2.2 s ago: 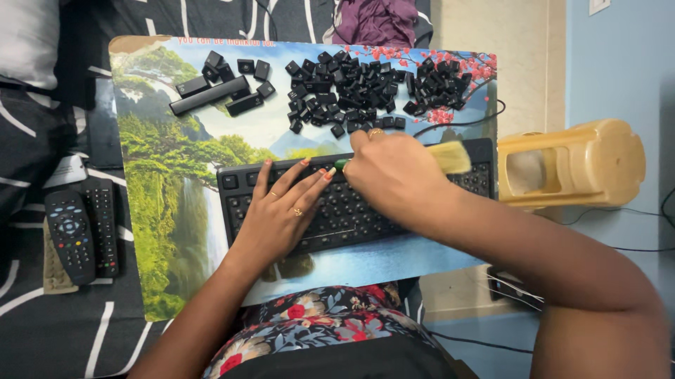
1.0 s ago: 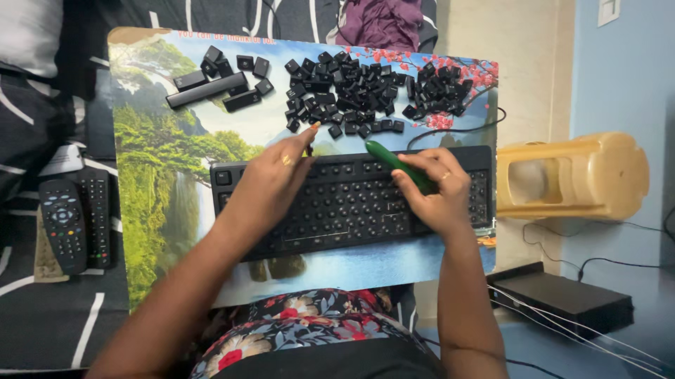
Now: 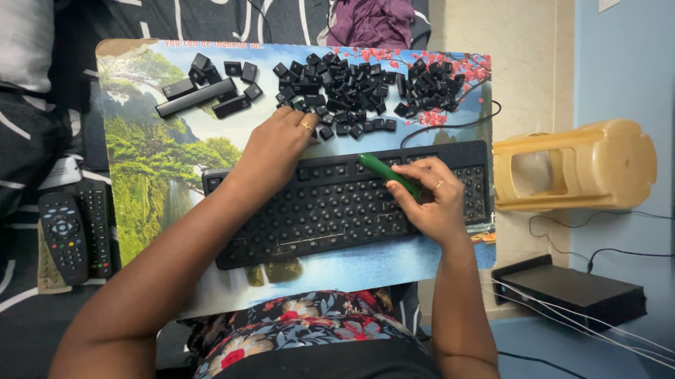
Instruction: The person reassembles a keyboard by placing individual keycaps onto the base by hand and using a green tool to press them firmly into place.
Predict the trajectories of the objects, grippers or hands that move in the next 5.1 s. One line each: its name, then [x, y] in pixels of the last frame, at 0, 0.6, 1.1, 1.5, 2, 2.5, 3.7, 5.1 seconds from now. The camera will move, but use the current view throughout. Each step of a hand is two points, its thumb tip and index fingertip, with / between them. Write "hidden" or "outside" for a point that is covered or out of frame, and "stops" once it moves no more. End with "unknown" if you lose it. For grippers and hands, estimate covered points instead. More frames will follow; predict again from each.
green-handled paintbrush: [411, 186] [389, 167] [385, 154] [373, 165] [411, 171] [427, 174] [430, 176] [316, 172]
small black keycap: hidden [302, 172] [302, 172] [302, 172] [289, 168] hidden [291, 142] [283, 141]
left hand: [305, 140]/[312, 122] [290, 187]/[285, 147] [288, 187]/[273, 148] [290, 190]/[274, 144] [288, 171]/[280, 119] [282, 151]/[318, 114] [276, 139]/[305, 121] [269, 215]/[276, 186]
right hand: [390, 183]/[396, 167] [346, 177]/[360, 171] [346, 170]/[354, 166] [349, 179]/[349, 167] [388, 178]/[393, 162] [407, 177]/[414, 159] [414, 178]/[420, 161] [286, 187]/[297, 184]

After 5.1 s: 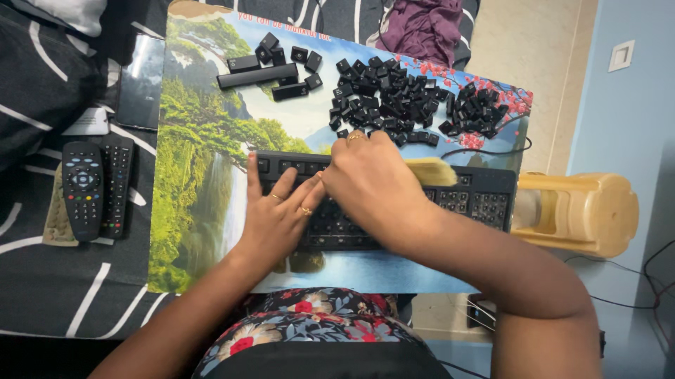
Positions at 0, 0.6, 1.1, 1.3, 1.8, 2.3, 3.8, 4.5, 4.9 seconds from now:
green-handled paintbrush: [385, 174] [397, 160] [384, 228] [382, 223] [390, 222] [390, 222] [379, 221] [381, 223] [397, 177]
small black keycap: [316, 169] [316, 169] [316, 169] [316, 169] [316, 169] hidden [323, 163] [318, 130] [318, 130]
left hand: [307, 204]/[323, 178] [308, 197]/[320, 166] [322, 195]/[337, 162] [325, 194]/[342, 163] [290, 174]/[274, 134] [285, 167]/[269, 129] [323, 175]/[335, 131] [307, 139]/[289, 89] [283, 192]/[296, 165]
right hand: [341, 181]/[352, 181] [364, 187]/[355, 183] [361, 243]/[360, 225] [359, 240]/[361, 220] [315, 178]/[325, 157] [307, 164]/[321, 164] [414, 191]/[418, 195] [372, 232]/[373, 218] [384, 189]/[367, 169]

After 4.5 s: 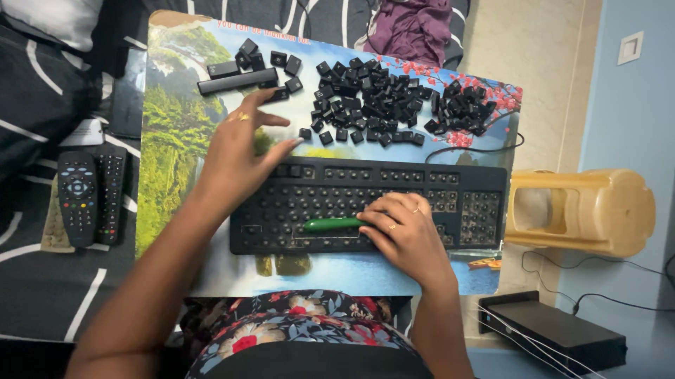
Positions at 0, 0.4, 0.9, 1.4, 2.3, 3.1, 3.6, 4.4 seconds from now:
green-handled paintbrush: [367, 222] [376, 175] [365, 164] [345, 176] [362, 176] [370, 168] [365, 171] [410, 178]
small black keycap: [308, 172] [308, 172] hidden hidden hidden hidden [291, 170] [282, 136]
left hand: [293, 142]/[272, 93] [271, 195]/[282, 168] [276, 190]/[290, 165] [272, 196]/[278, 162] [273, 193]/[286, 163] [270, 193]/[285, 163] [291, 191]/[294, 156] [276, 137]/[267, 77]
right hand: [362, 232]/[363, 218] [371, 188]/[352, 169] [343, 174]/[350, 168] [347, 191]/[333, 180] [353, 198]/[359, 195] [358, 176]/[355, 166] [355, 181]/[353, 171] [408, 184]/[411, 169]

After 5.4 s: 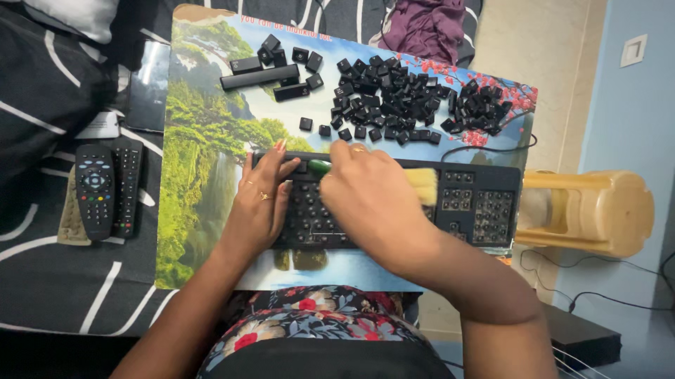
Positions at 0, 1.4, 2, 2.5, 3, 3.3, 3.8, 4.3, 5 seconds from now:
green-handled paintbrush: [371, 177] [374, 167] [381, 166] [377, 170] [378, 171] [375, 175] [384, 180] [383, 167] [389, 169]
left hand: [285, 184]/[279, 146] [296, 186]/[293, 162] [295, 186]/[288, 157] [292, 187]/[281, 151] [300, 179]/[290, 129] [301, 178]/[288, 125] [301, 177]/[298, 136] [302, 179]/[297, 138] [288, 166]/[281, 127]
right hand: [347, 195]/[350, 190] [348, 178]/[351, 177] [357, 177]/[355, 165] [359, 180]/[359, 167] [359, 181]/[360, 168] [359, 184]/[359, 169] [368, 185]/[369, 173] [360, 179]/[354, 171] [376, 179]/[378, 165]

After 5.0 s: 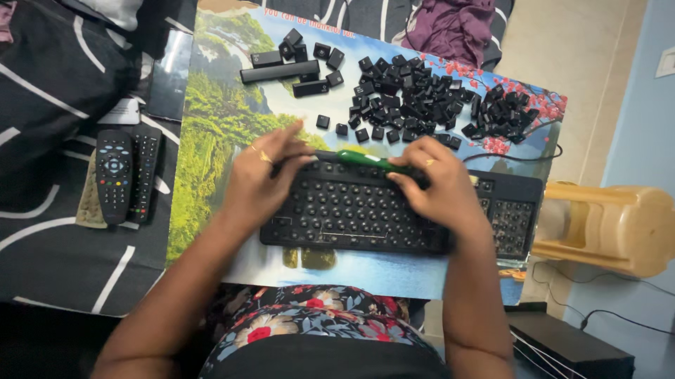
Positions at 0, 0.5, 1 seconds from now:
green-handled paintbrush: [407, 168] [425, 177] [399, 169]
small black keycap: [311, 155] [301, 119] [303, 120]
left hand: [306, 157]/[302, 117] [300, 116]/[303, 70] [294, 187]/[298, 158]
right hand: [394, 177]/[397, 163] [416, 187]/[424, 172] [375, 179]/[373, 167]

